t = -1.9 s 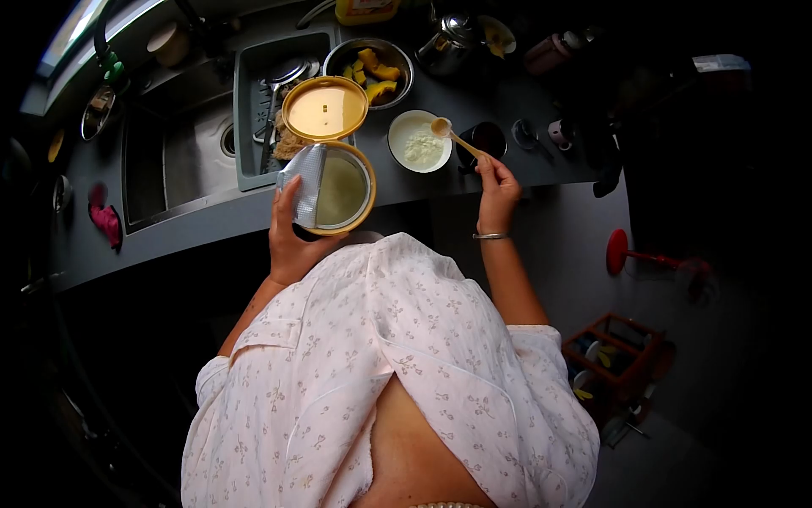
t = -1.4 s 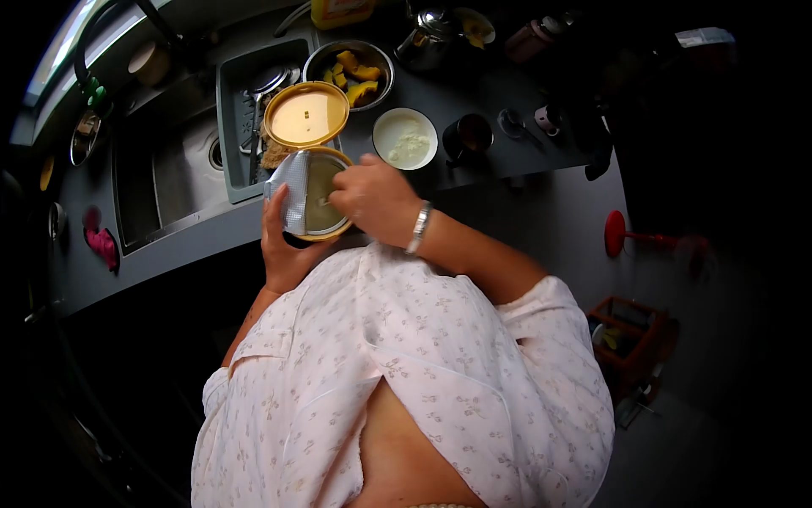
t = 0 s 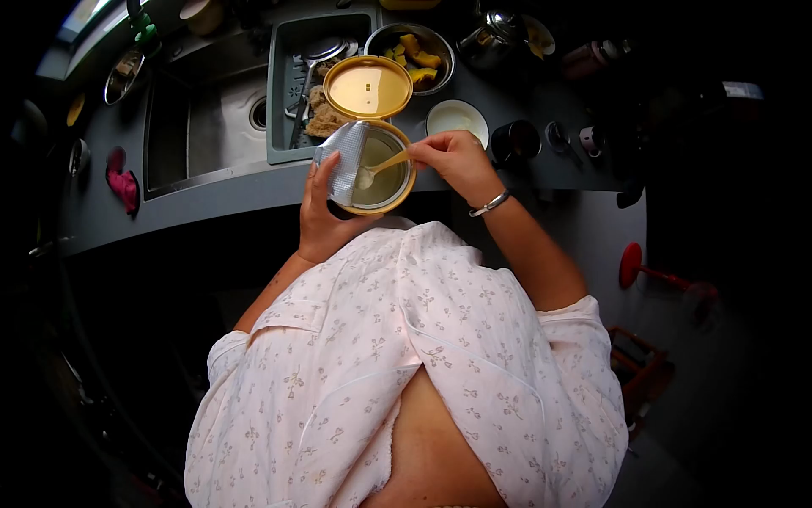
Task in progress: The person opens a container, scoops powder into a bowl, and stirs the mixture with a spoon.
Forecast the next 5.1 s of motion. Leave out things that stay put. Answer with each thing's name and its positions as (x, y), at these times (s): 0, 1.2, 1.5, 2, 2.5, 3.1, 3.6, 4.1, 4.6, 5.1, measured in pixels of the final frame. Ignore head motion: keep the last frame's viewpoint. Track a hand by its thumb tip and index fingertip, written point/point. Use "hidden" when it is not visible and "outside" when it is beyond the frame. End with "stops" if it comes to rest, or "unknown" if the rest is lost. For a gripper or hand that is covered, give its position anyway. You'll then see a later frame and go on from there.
yellow plastic measuring scoop: (384, 164) (474, 137) (484, 140) (491, 135) (406, 169) (391, 186) (436, 133) (373, 159) (373, 167) hidden
right hand: (411, 149)/(411, 155) (504, 153)/(495, 156) (495, 164)/(496, 152) (504, 159)/(508, 149) (432, 194)/(428, 183) (429, 185)/(428, 180) (470, 158)/(464, 142) (420, 156)/(406, 146) (413, 105)/(426, 84) (415, 144)/(409, 133)

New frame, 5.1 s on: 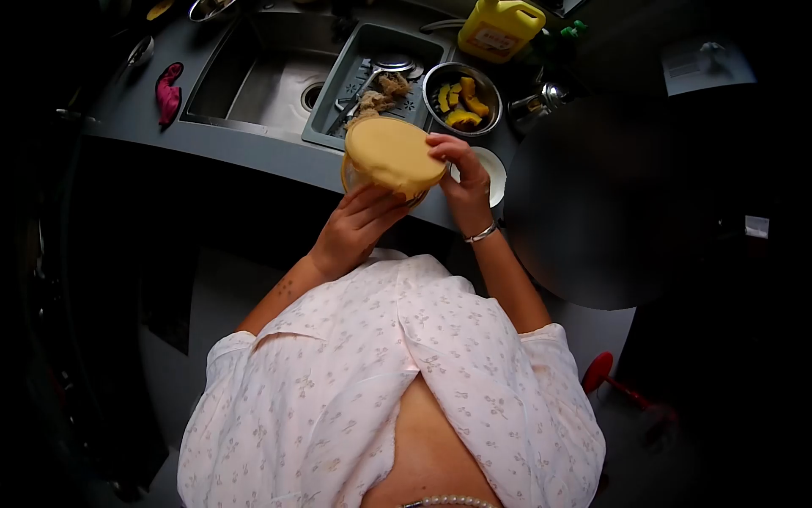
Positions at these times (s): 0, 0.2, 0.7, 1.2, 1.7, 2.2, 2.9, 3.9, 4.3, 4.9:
milk powder can with gold hinged lid: (390, 163) (389, 173) (392, 177) (367, 196) (194, 424) (184, 486) (153, 483) (131, 488) (118, 488) (128, 493)
small pale lighter-like stick with dark tip: hidden hidden hidden hidden hidden hidden (109, 440) (109, 440) (109, 440) (116, 472)
left hand: (383, 219)/(401, 206) (355, 219)/(355, 209) (379, 191)/(355, 153) (388, 241)/(330, 163) (242, 418)/(171, 399) (204, 468)/(183, 473) (154, 472)/(166, 484) (129, 478)/(140, 489) (116, 477)/(124, 488) (127, 485)/(136, 494)
right hand: (435, 165)/(434, 152) (437, 177)/(428, 169) (404, 195)/(420, 147) (398, 207)/(407, 162) (228, 391)/(214, 347) (189, 474)/(171, 445) (140, 459)/(143, 457) (116, 451)/(115, 449) (110, 438)/(106, 436) (116, 471)/(115, 470)

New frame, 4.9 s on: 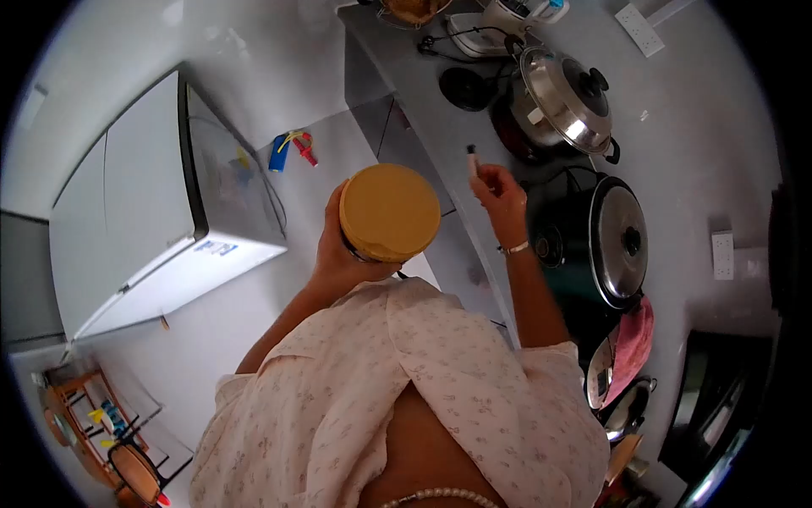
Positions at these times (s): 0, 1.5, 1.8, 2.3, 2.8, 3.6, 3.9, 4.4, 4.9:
milk powder can with gold hinged lid: (387, 215) outside outside outside outside outside outside outside hidden
small pale lighter-like stick with dark tip: (472, 163) outside outside outside outside outside outside hidden hidden
left hand: (401, 263)/(349, 182) outside outside outside/(396, 8) (384, 7)/(396, 21) (388, 8)/(398, 23) (396, 18)/(407, 28) (497, 107)/(524, 116) (418, 405)/(424, 411)
right hand: (471, 186)/(477, 175) outside outside outside outside outside outside (494, 126)/(507, 129) (477, 353)/(496, 360)

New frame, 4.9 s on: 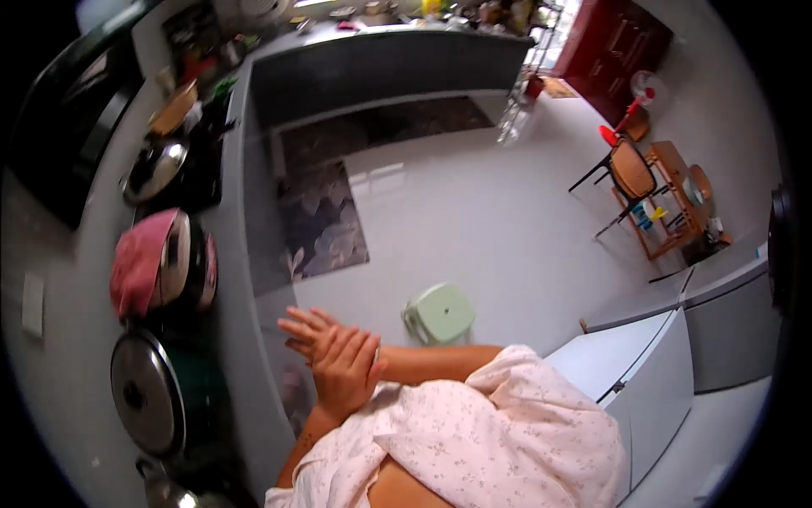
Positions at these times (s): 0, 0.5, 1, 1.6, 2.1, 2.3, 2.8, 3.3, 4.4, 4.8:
metal spoon: hidden hidden hidden hidden hidden (494, 31) (494, 31) (494, 31) (494, 31) (470, 15)
left hand: (380, 358)/(372, 339) (354, 194)/(354, 181) (436, 145)/(441, 142) (449, 61)/(450, 65) (442, 26)/(444, 28) (444, 19)/(443, 20) (399, 14)/(393, 12) (421, 13)/(422, 12) (456, 19)/(455, 20) (457, 19)/(454, 22)
right hand: (303, 357)/(285, 344) (297, 233)/(286, 222) (389, 169)/(393, 159) (423, 102)/(423, 96) (429, 57)/(430, 56) (425, 46)/(425, 45) (421, 20)/(419, 21) (470, 25)/(471, 27) (497, 29)/(497, 31) (477, 9)/(477, 10)

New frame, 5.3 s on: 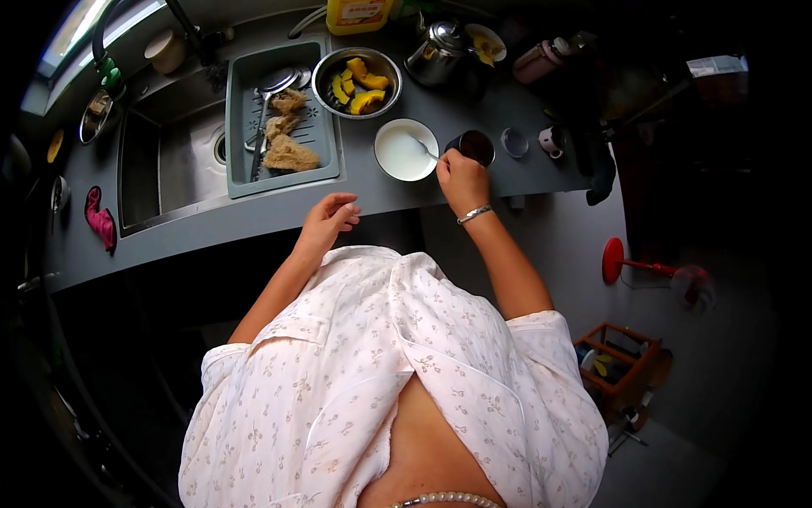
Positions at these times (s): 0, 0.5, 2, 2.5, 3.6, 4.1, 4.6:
metal spoon: (428, 151) (414, 166) (418, 171) (422, 163) (420, 177) (419, 157) (426, 155)
right hand: (442, 162)/(447, 164) (432, 176)/(431, 182) (442, 180)/(442, 178) (437, 176)/(439, 176) (433, 178)/(426, 176) (440, 171)/(435, 163) (438, 167)/(437, 157)

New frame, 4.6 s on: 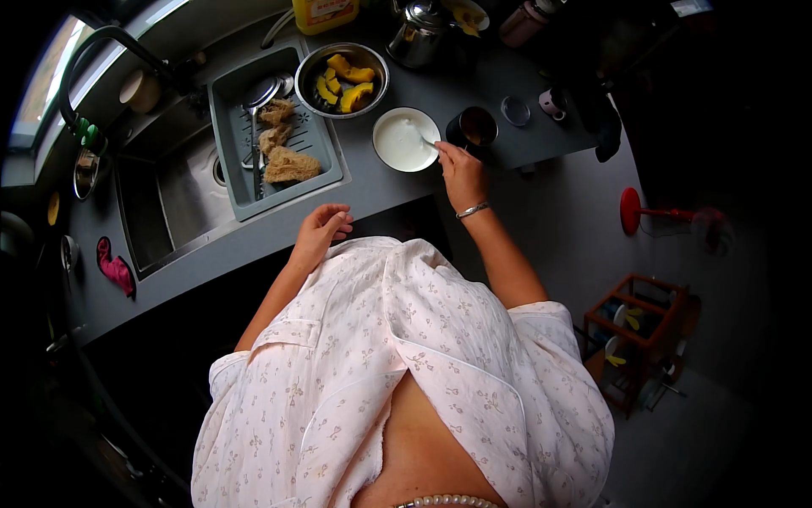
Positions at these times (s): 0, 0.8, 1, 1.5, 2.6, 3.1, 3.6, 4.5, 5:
metal spoon: (428, 141) (420, 149) (418, 156) (411, 160) (419, 158) (421, 149) (416, 162) (423, 158) (417, 151)
right hand: (442, 152)/(438, 142) (447, 163)/(440, 156) (442, 167)/(436, 158) (436, 178)/(429, 165) (444, 178)/(439, 166) (440, 159)/(434, 154) (434, 160)/(425, 171) (435, 156)/(430, 163) (433, 151)/(425, 160)

